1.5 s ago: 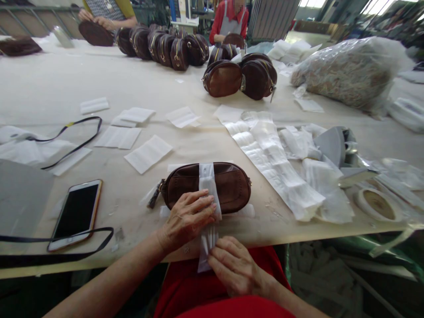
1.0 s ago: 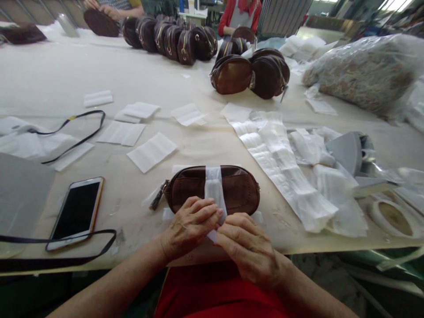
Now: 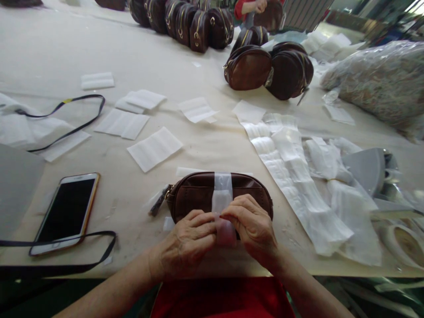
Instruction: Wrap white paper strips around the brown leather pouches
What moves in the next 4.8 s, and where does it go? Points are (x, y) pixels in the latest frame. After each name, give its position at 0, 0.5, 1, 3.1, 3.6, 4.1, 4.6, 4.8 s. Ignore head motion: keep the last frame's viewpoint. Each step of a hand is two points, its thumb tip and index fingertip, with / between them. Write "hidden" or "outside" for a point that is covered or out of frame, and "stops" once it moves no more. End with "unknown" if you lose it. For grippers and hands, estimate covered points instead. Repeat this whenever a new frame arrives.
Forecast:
white paper strip: (223, 207) (222, 203) (225, 197) hidden (225, 204) (221, 205) stops
left hand: (212, 242)/(223, 243) (210, 241)/(224, 242) (220, 243)/(231, 233) unknown
right hand: (228, 212)/(222, 219) (225, 206)/(222, 213) (231, 207)/(225, 214) (408, 233)/(416, 245) (290, 254)/(289, 261) (228, 206)/(228, 209) (226, 202)/(227, 207) (222, 202)/(221, 190)

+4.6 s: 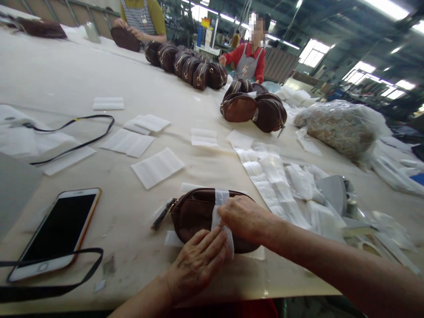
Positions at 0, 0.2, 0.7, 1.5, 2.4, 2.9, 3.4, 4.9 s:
brown leather pouch: (216, 220) (217, 220) (216, 220) (210, 215) (212, 219) (233, 207) (372, 184) (392, 179)
white paper strip: (223, 221) (223, 222) (222, 219) (224, 213) (224, 221) (253, 210) hidden hidden
brown leather pouch: (238, 108) (238, 108) (238, 108) (238, 108) (238, 108) (238, 108) (238, 108) (245, 170)
right hand: (226, 219)/(227, 223) (222, 219)/(221, 208) (226, 202)/(227, 199) (224, 249)/(219, 234) (220, 195)/(220, 193) (265, 195)/(268, 190) (368, 158)/(363, 161) (278, 171)/(271, 178)

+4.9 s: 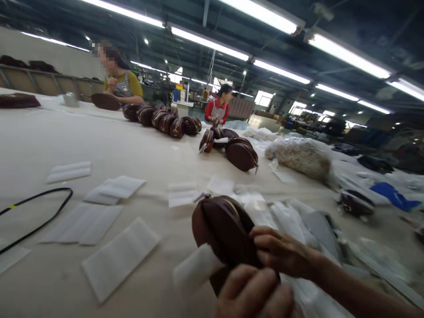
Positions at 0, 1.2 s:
brown leather pouch: (229, 243) outside
left hand: (273, 303)/(289, 306) (225, 306)/(211, 281)
right hand: (261, 258)/(256, 265) (263, 316)/(264, 281)

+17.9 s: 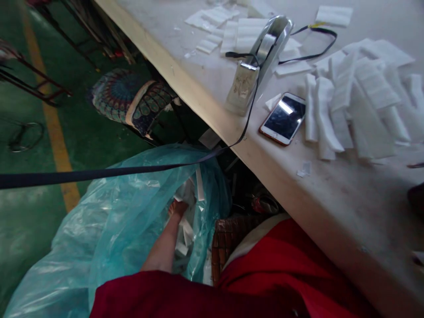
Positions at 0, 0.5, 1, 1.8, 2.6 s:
bunch of white strips: (185, 201) (162, 237) (342, 229) (417, 92) outside
left hand: (189, 203)/(184, 200) (177, 223)/(173, 217) (399, 300)/(347, 222) outside outside

